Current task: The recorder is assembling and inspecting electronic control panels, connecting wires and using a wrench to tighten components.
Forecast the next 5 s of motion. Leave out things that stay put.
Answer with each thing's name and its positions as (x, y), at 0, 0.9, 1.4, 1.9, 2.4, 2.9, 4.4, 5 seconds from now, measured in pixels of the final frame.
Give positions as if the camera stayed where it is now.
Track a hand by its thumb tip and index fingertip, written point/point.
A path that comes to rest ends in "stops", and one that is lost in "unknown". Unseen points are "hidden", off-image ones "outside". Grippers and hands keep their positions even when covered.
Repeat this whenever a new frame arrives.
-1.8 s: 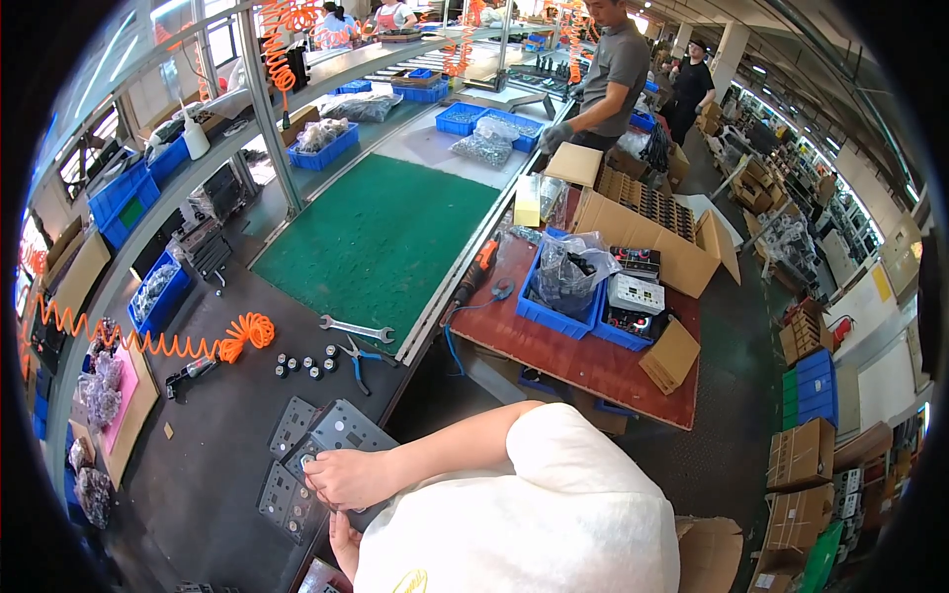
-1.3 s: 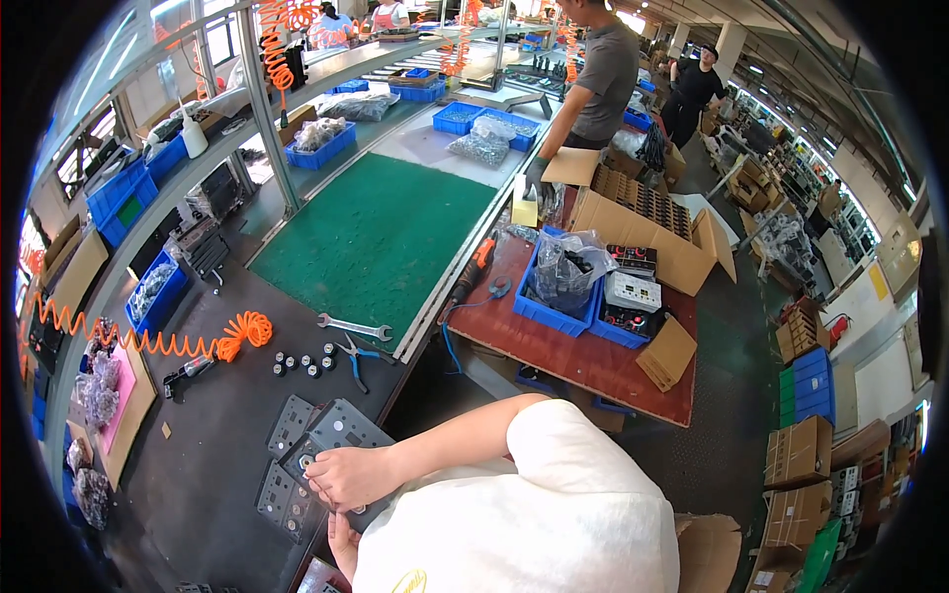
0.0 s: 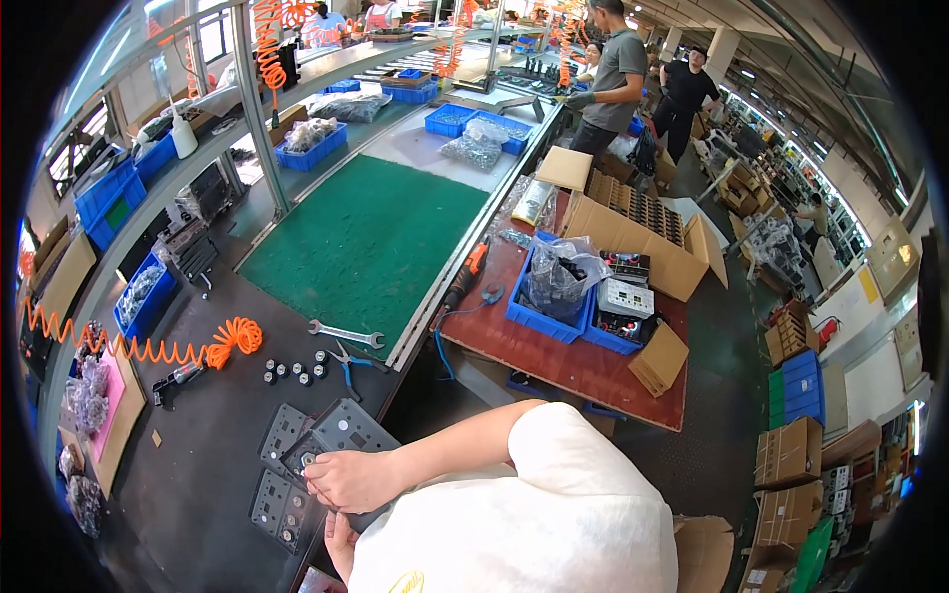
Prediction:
gray control panel with three round terminals: (342, 454) (351, 441) (345, 462) (316, 511) outside outside (346, 510) (402, 403)
short white cable: hidden hidden hidden hidden outside outside (665, 259) (719, 249)
left hand: (336, 514)/(340, 501) (346, 504)/(344, 487) (352, 514)/(346, 501) (346, 542)/(341, 533) outside outside (338, 552)/(335, 534) (377, 451)/(376, 435)
right hand: (340, 507)/(329, 496) (342, 495)/(341, 483) (345, 504)/(337, 494) (342, 533)/(326, 533) outside outside (631, 256)/(649, 249) (679, 265)/(686, 262)

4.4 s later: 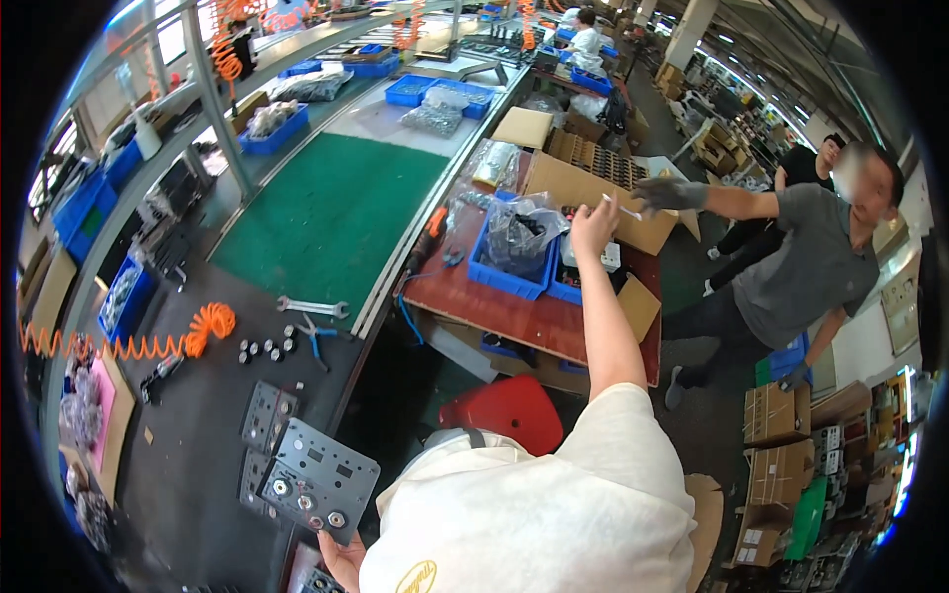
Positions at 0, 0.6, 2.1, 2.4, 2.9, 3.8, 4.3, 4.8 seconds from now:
gray control panel with three round terminals: (319, 479) (361, 366) (394, 334) (394, 340) (389, 341) stops
short white cable: (620, 206) (680, 195) hidden hidden hidden hidden hidden hidden
left hand: (315, 521)/(312, 504) (338, 414)/(339, 400) (376, 381)/(374, 373) (382, 386)/(376, 378) (381, 389)/(373, 380) (375, 395)/(371, 383) stops
right hand: (584, 205)/(604, 197) (638, 213)/(645, 209) (392, 369)/(381, 353) (389, 375)/(378, 362) (386, 373)/(372, 363) (377, 377)/(380, 371) (376, 383)/(375, 371) (375, 385)/(375, 374)

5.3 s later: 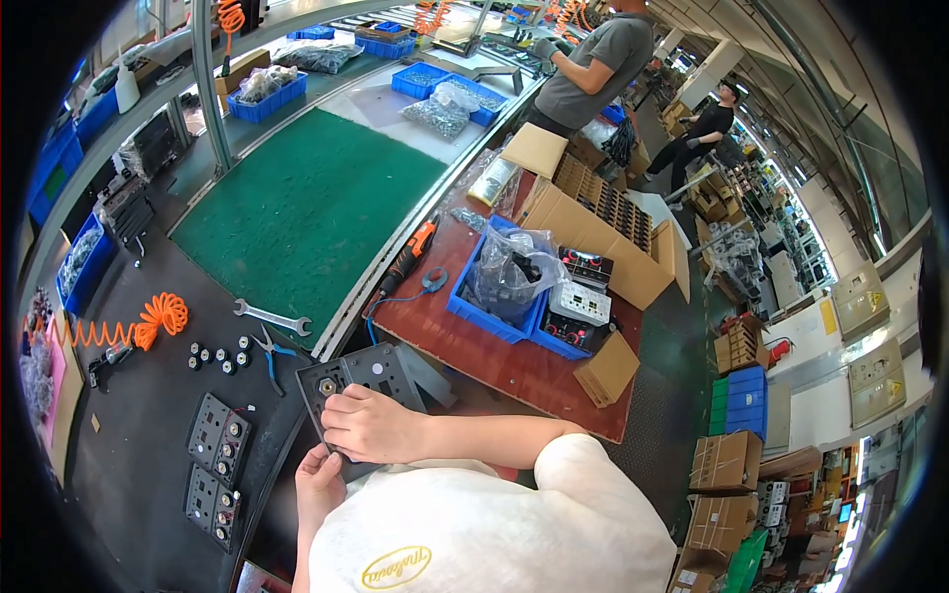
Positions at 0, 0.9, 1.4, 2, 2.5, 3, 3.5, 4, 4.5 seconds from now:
gray control panel with three round terminals: (363, 403) (368, 404) (371, 406) (331, 402) (276, 402) (264, 393) (256, 388) (262, 394) (261, 399)
left hand: (337, 456)/(330, 443) (342, 459)/(338, 443) (345, 457)/(339, 441) (312, 452)/(307, 437) (271, 455)/(262, 440) (255, 443)/(246, 428) (248, 436)/(239, 426) (248, 438)/(241, 432) (247, 442)/(242, 435)
right hand: (343, 449)/(338, 438) (347, 449)/(346, 437) (351, 448)/(348, 435) (312, 441)/(308, 430) (256, 448)/(260, 436) (249, 432)/(250, 417) (241, 426)/(239, 413) (246, 431)/(243, 421) (247, 439)/(246, 427)

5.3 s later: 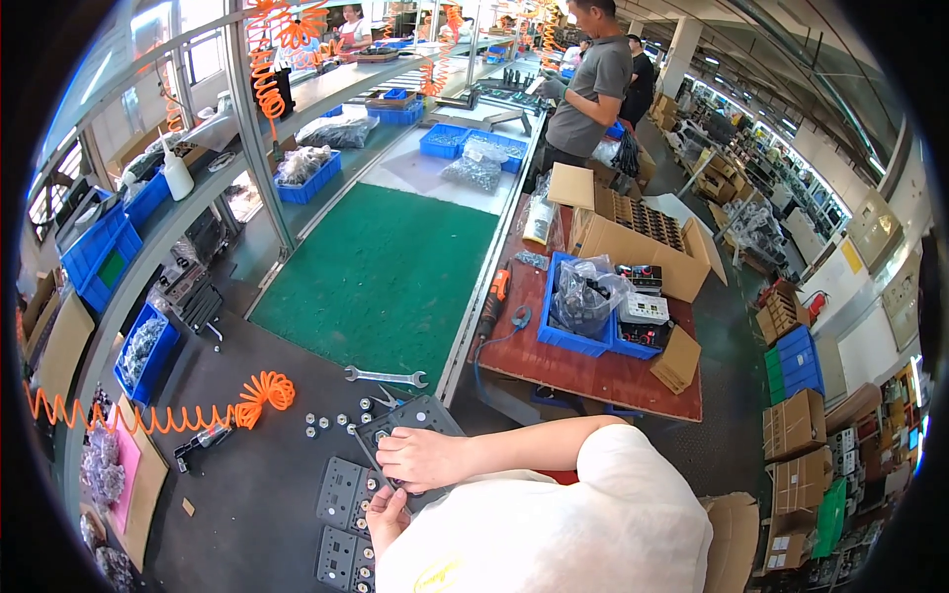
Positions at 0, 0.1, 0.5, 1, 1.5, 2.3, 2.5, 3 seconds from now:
gray control panel with three round terminals: (409, 446) (411, 447) (412, 449) (392, 458) (399, 467) (385, 469) (387, 468) (367, 476)
left hand: (402, 490)/(392, 486) (401, 490)/(392, 486) (402, 492)/(392, 487) (409, 493)/(391, 481) (425, 509)/(402, 495) (413, 503)/(400, 493) (395, 508)/(378, 498) (392, 522)/(372, 497)
right hand: (406, 485)/(400, 473) (406, 484)/(401, 474) (408, 487)/(404, 477) (411, 478)/(402, 473) (426, 468)/(418, 471) (425, 464)/(408, 462) (422, 461)/(404, 459) (414, 477)/(394, 471)

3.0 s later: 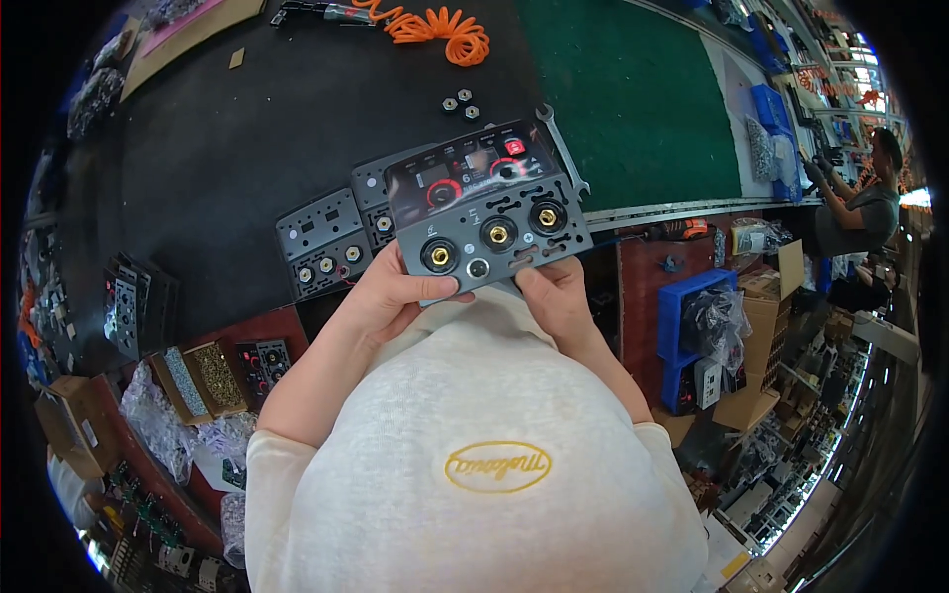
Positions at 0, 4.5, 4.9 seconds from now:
gray control panel with three round terminals: (486, 212) (487, 211) (530, 219)
left hand: (455, 285)/(460, 232) (432, 264)/(440, 228) (475, 259)/(474, 218)
right hand: (522, 270)/(513, 240) (464, 269)/(461, 234) (494, 272)/(490, 247)

